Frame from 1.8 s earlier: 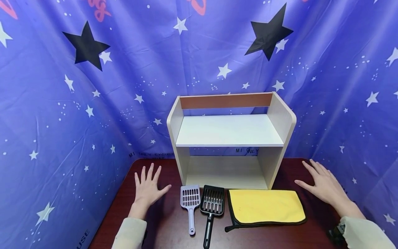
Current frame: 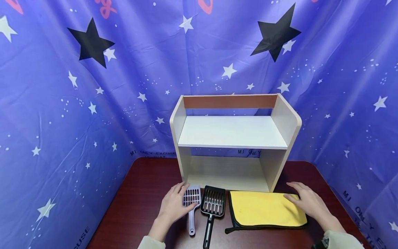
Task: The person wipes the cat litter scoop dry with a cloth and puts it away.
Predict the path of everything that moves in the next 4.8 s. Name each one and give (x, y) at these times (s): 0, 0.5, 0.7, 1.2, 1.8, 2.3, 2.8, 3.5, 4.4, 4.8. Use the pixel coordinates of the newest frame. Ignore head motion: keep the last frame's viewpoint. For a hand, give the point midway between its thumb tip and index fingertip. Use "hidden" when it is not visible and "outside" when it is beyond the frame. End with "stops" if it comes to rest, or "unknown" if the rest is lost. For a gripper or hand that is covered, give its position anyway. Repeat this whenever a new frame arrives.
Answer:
yellow cloth with black trim: (267, 209) (267, 209) (267, 209) (267, 209) (267, 209) (267, 209) (267, 209) (267, 210) (262, 211) (258, 208)
left hand: (195, 194) (202, 204) (206, 209) (214, 222) (217, 229) (215, 230) (215, 229) (214, 229) (216, 225) (213, 220)
right hand: (289, 191) (283, 194) (280, 194) (275, 193) (270, 195) (266, 197) stops

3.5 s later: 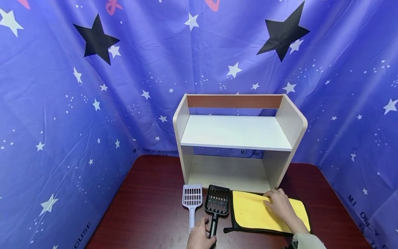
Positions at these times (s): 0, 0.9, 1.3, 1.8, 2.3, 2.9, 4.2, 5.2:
black litter scoop: (216, 208) (217, 207) (217, 205) (217, 202) (216, 200) (216, 196) (224, 193) (230, 197)
yellow cloth with black trim: (269, 212) (264, 213) (260, 210) (257, 208) (259, 210) (255, 209) (252, 208) (243, 203)
left hand: (215, 229) (217, 226) (215, 220) (212, 216) (210, 213) (209, 209) (207, 203) (217, 207)
right hand: (267, 201) (266, 202) (267, 201) (268, 199) (267, 197) (261, 197) (251, 198) (245, 189)

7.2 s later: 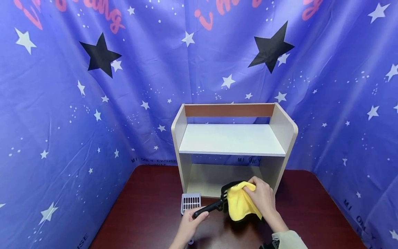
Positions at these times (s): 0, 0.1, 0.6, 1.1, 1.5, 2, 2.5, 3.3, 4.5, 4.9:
left hand: (211, 212) (211, 212) (206, 210) (204, 209) (205, 206) (210, 208) (211, 212) (207, 212) (201, 210) (204, 209)
right hand: (249, 187) (249, 186) (251, 187) (248, 189) (239, 188) (240, 189) (244, 190) (246, 191) (254, 194) (248, 192)

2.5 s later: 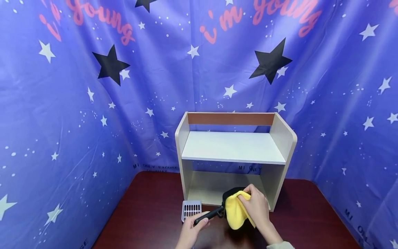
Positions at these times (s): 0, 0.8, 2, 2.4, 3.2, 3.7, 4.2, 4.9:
yellow cloth with black trim: (238, 210) (239, 210) (245, 208) (241, 208) (238, 212) (240, 213) (243, 213) (247, 210)
left hand: (212, 217) (208, 217) (203, 215) (206, 214) (210, 216) (209, 218) (208, 218) (204, 218)
right hand: (245, 196) (247, 197) (255, 200) (249, 199) (245, 200) (248, 200) (251, 201) (256, 199)

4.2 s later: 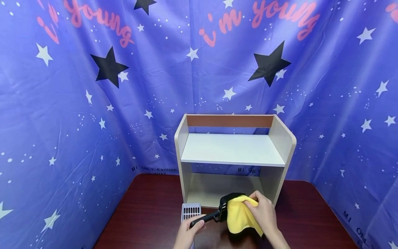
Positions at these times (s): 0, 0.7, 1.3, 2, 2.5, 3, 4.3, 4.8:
yellow cloth with black trim: (243, 215) (247, 212) (250, 206) (250, 207) (242, 205) (238, 208) (250, 215) (250, 212)
left hand: (208, 221) (204, 221) (198, 219) (200, 220) (203, 221) (201, 222) (195, 218) (196, 218)
right hand: (250, 203) (255, 201) (260, 199) (251, 195) (239, 197) (236, 203) (249, 203) (249, 200)

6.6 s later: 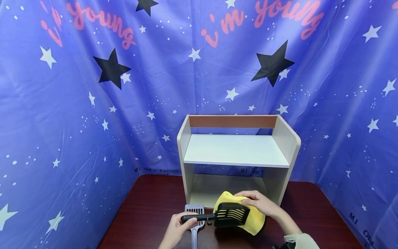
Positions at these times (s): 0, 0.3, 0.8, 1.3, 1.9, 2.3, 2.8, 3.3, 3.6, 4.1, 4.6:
black litter scoop: (224, 216) (222, 214) (219, 212) (217, 210) (222, 215) (226, 219) (223, 218) (220, 214) (219, 214) (220, 214) (220, 210)
yellow cloth with black trim: (246, 210) (248, 212) (251, 214) (253, 216) (251, 213) (245, 210) (249, 214) (251, 215) (254, 216) (255, 212) (247, 199)
right hand: (240, 200) (244, 200) (248, 201) (252, 202) (248, 199) (240, 201) (242, 203) (248, 202) (251, 203) (254, 196) (249, 186)

